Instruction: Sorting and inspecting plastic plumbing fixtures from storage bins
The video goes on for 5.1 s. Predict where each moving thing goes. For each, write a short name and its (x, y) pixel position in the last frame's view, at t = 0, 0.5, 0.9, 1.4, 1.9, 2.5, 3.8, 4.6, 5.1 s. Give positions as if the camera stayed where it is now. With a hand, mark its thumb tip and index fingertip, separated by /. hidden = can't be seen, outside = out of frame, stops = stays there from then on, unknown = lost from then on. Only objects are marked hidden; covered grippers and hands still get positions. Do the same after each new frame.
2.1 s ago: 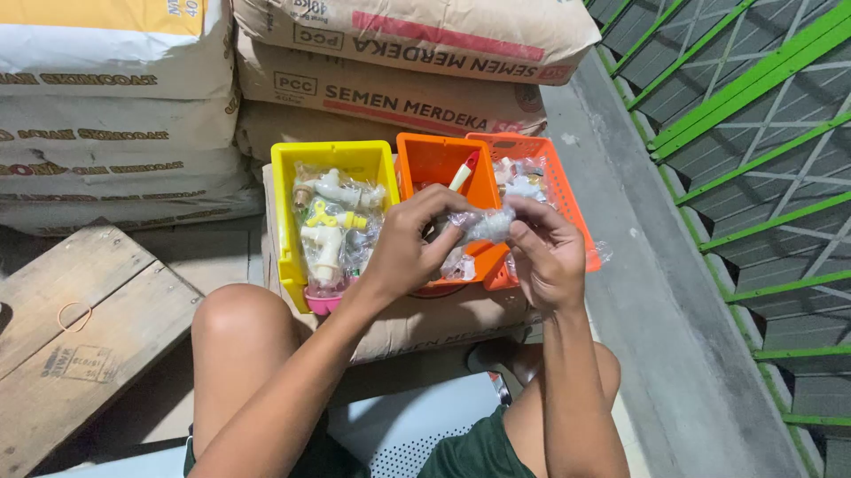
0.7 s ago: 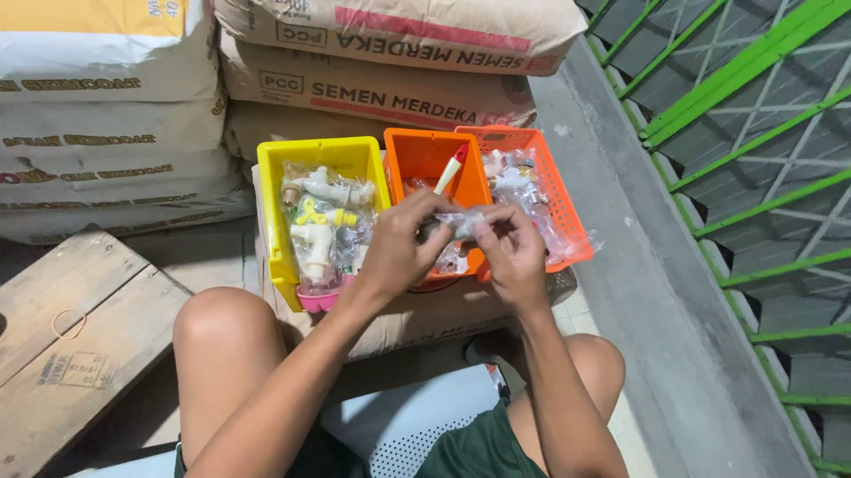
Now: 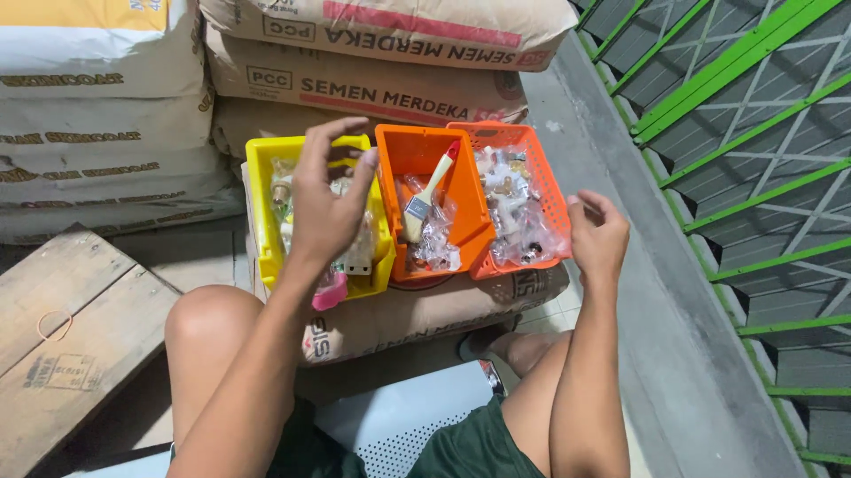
white plastic faucet with yellow nozzle: (306, 243) (306, 243) (306, 243) (357, 192) (420, 180) (435, 200) (442, 226) (438, 233) (439, 248)
clear plastic bag with yellow tap handle: (310, 235) (310, 235) (310, 235) (357, 184) (414, 174) (431, 203) (444, 223) (438, 236) (435, 249)
left hand: (369, 151)/(364, 119) (308, 161)/(308, 141) (303, 161)/(307, 144) (340, 166)/(340, 144) (418, 189)/(400, 178) (431, 208)/(424, 192) (425, 205)/(422, 171) (435, 206)/(443, 204) (437, 221)/(452, 220)
right hand: (570, 201)/(579, 193) (373, 251)/(364, 215) (338, 231)/(342, 223) (391, 182)/(377, 151) (442, 221)/(455, 191) (484, 206)/(482, 203) (484, 210)/(490, 190) (488, 209)/(471, 206) (467, 221)/(472, 216)

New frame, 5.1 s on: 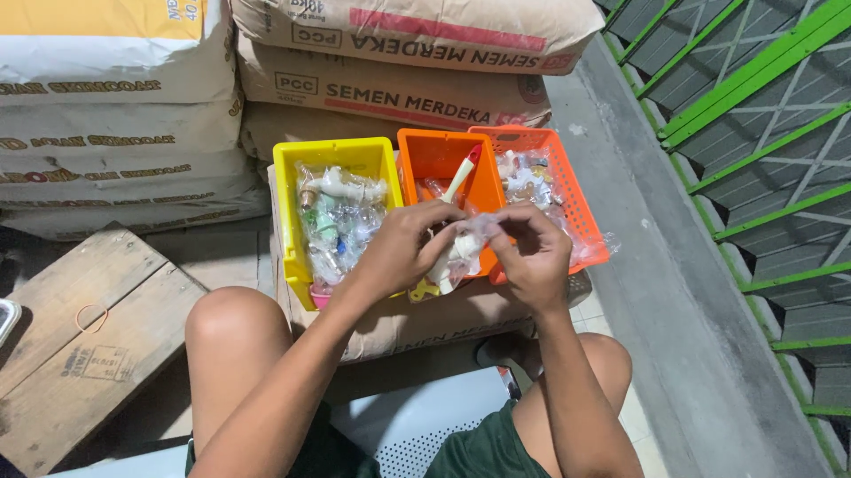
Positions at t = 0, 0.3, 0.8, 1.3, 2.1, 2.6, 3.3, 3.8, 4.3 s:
white plastic faucet with yellow nozzle: (459, 251) (460, 250) (453, 245) (457, 239) (432, 263) (436, 236) (459, 191) (442, 190) (473, 196)
clear plastic bag with yellow tap handle: (455, 252) (460, 243) (459, 242) (468, 233) (464, 233) (454, 206) (454, 169) (437, 176) (480, 189)
left hand: (458, 224)/(472, 223) (458, 216)/(474, 219) (450, 212)/(464, 213) (476, 232)/(473, 209) (457, 209)/(470, 212) (439, 190)/(445, 195) (470, 222)/(462, 181) (436, 188)/(435, 177) (469, 233)/(470, 199)
right hand: (488, 225)/(493, 220) (531, 213)/(517, 216) (492, 223)/(498, 207) (504, 210)/(510, 203) (523, 204)/(512, 199) (474, 233)/(488, 186) (477, 227)/(477, 214) (436, 242)/(438, 232) (465, 245)/(469, 241)

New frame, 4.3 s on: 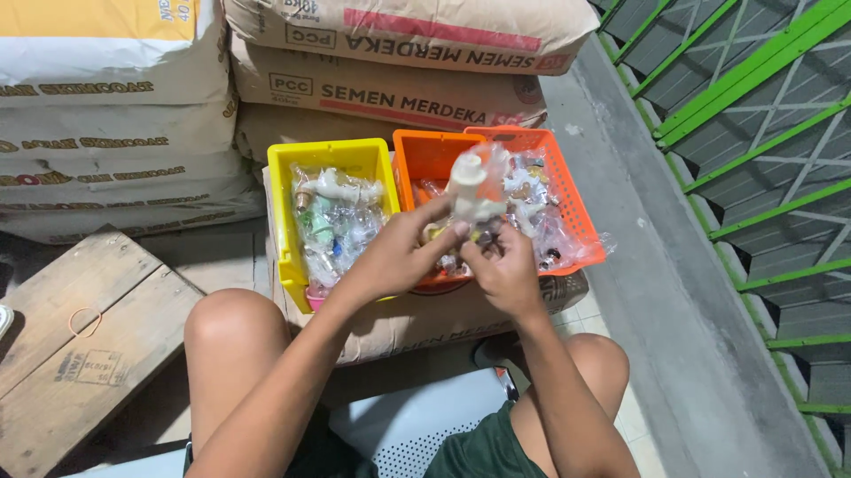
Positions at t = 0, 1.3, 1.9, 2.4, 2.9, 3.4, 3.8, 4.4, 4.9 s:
white plastic faucet with yellow nozzle: (469, 197) (419, 180) (459, 245) (488, 225) (458, 211) (472, 198) (464, 229) (539, 208) (452, 254)
clear plastic bag with yellow tap handle: (476, 190) (426, 194) (452, 251) (465, 231) (439, 216) (432, 172) (420, 209) (357, 167) (376, 174)
left hand: (466, 234)/(467, 200) (437, 205)/(445, 194) (449, 272)/(459, 249) (459, 235)/(462, 231) (411, 171)/(426, 188) (414, 177)/(429, 183) (432, 194)/(408, 217) (320, 134)/(340, 149) (340, 146)/(353, 157)
right hand: (462, 245)/(466, 242) (467, 230)/(465, 212) (473, 236)/(477, 215) (547, 206)/(535, 201) (508, 219)/(517, 210) (531, 207)/(530, 209) (517, 216)/(517, 212) (590, 191)/(560, 185) (434, 233)/(456, 201)

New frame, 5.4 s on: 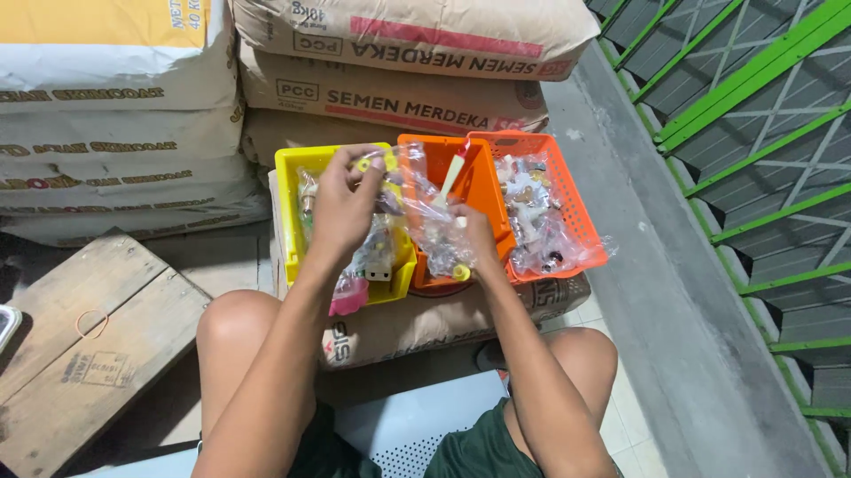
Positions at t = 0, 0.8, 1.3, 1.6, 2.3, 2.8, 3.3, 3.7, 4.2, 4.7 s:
white plastic faucet with yellow nozzle: (459, 246) (550, 262) (494, 241) (504, 214) (507, 212) (479, 221) (475, 225) (499, 234) (500, 225) (500, 205)
clear plastic bag with yellow tap handle: (410, 197) (459, 242) stops
paintbrush with red-tipped cream handle: (447, 186) (565, 160) (413, 173) (416, 166) (460, 158) (380, 159) (481, 161) (544, 158) (511, 158) hidden
left hand: (376, 167)/(375, 154) (470, 180)/(466, 146) (427, 186)/(433, 179) (430, 192)/(441, 177) (436, 189)/(444, 175) (434, 187)/(442, 177) (442, 191)/(450, 178) (447, 193)/(454, 183) (442, 189)/(453, 179) (456, 195)/(466, 188)
right hand: (443, 223)/(448, 212) (548, 198)/(543, 203) (518, 209)/(506, 187) (529, 204)/(524, 184) (526, 195)/(523, 190) (508, 202)/(514, 182) (480, 221)/(492, 178) (509, 208)/(509, 195) (499, 214)/(518, 183) (505, 212)/(523, 179)

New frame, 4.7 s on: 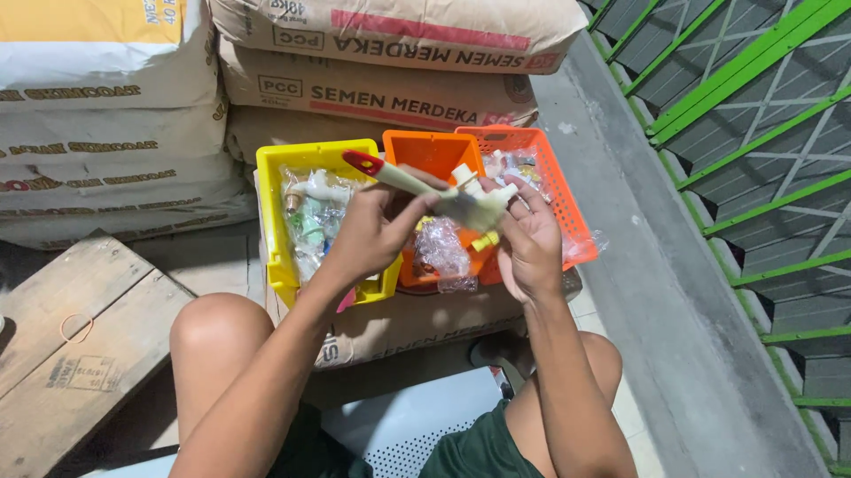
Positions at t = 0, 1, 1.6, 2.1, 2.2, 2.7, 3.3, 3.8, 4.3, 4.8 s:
white plastic faucet with yellow nozzle: (487, 204) (497, 206) (488, 210) (484, 200) (481, 199) (484, 197) (484, 195) (496, 221) (488, 208) (490, 210)
paintbrush with red-tipped cream handle: (420, 189) (409, 177) (409, 177) (285, 112) (312, 126) (382, 160) (366, 144) (423, 184) (372, 153) (403, 176)
left hand: (438, 196)/(450, 188) (426, 188)/(435, 177) (421, 188)/(434, 176) (266, 114)/(279, 100) (301, 127)/(309, 114) (399, 167)/(406, 153) (368, 144)/(381, 133) (431, 183)/(439, 169) (389, 157)/(393, 146) (416, 180)/(426, 164)
right hand: (491, 211)/(510, 178) (523, 201)/(518, 193) (510, 202)/(515, 196) (505, 194)/(515, 169) (498, 194)/(510, 166) (482, 211)/(493, 178) (502, 199)/(509, 175) (458, 232)/(468, 207) (504, 208)/(491, 242) (496, 212)/(491, 248)

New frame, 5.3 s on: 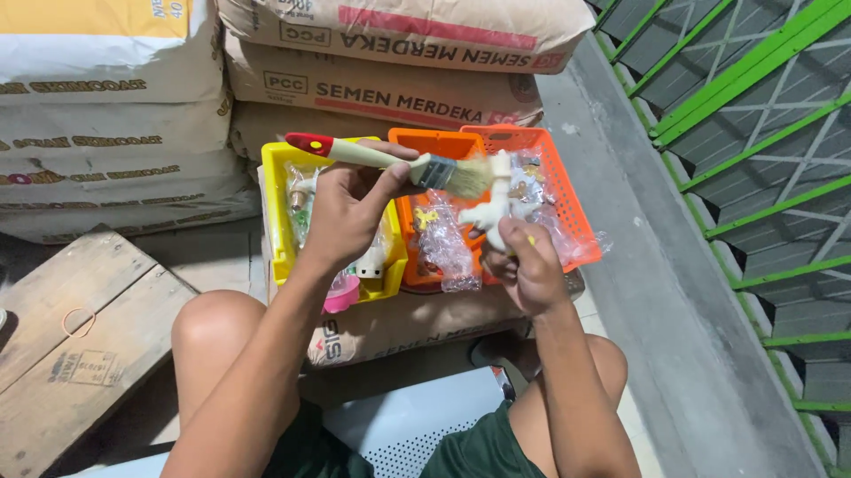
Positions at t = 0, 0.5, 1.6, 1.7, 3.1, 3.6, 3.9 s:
white plastic faucet with yellow nozzle: (493, 211) (504, 194) (471, 233) (471, 224) (512, 199) (529, 194) (511, 201)
paintbrush with red-tipped cream handle: (392, 162) (417, 186) (370, 148) (348, 137) (401, 167) (374, 152) (389, 162)
left hand: (402, 166)/(415, 149) (428, 192)/(442, 176) (381, 147)/(392, 133) (357, 137)/(371, 123) (412, 171)/(423, 157) (382, 152)/(397, 139) (395, 164)/(407, 149)
right hand: (504, 225)/(491, 246) (513, 217)/(499, 236) (475, 248)/(477, 272) (480, 242)/(476, 263) (523, 204)/(522, 254) (540, 206)/(532, 256) (520, 215)/(514, 259)

